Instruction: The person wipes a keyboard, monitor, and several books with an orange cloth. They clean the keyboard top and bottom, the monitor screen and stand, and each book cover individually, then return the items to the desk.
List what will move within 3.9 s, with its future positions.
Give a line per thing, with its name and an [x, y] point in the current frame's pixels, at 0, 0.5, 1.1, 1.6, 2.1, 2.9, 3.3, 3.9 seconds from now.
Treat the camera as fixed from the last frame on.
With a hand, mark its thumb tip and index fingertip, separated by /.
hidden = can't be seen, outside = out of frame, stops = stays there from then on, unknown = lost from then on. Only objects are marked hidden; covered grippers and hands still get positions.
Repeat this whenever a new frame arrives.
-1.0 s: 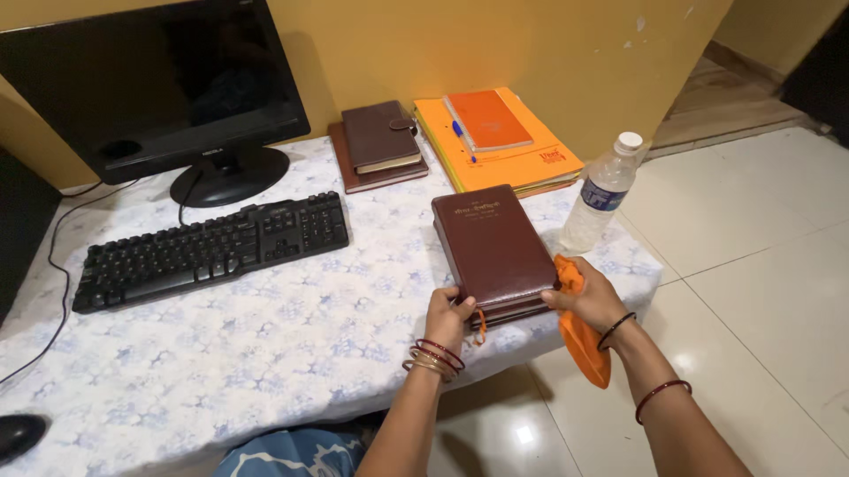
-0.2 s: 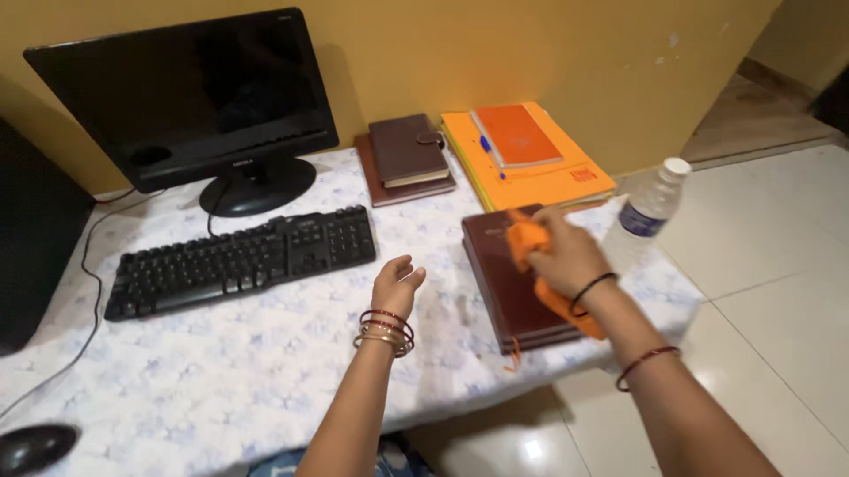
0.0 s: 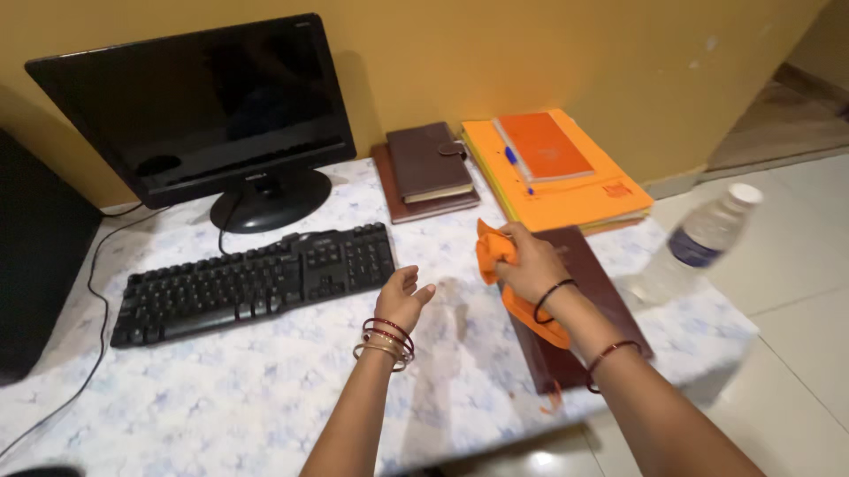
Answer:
orange cloth: [507, 272] [465, 201] [471, 197] [464, 209] [476, 202] [478, 235] [505, 327] [420, 342]
dark brown diary with strap clasp: [428, 162] [428, 162] [428, 162] [431, 161] [429, 161] [395, 292] [410, 337] [371, 363]
left hand: [433, 286]/[415, 268] [425, 233]/[405, 214] [431, 198]/[395, 196] [429, 194]/[415, 200] [431, 176]/[423, 181] [367, 332]/[356, 319] [351, 364]/[365, 352] [347, 381]/[334, 355]
right hand: [496, 264]/[502, 233] [451, 184]/[464, 166] [473, 179]/[487, 171] [462, 194]/[468, 182] [481, 191]/[491, 181] [476, 219]/[487, 202] [511, 294]/[503, 288] [431, 322]/[462, 269]

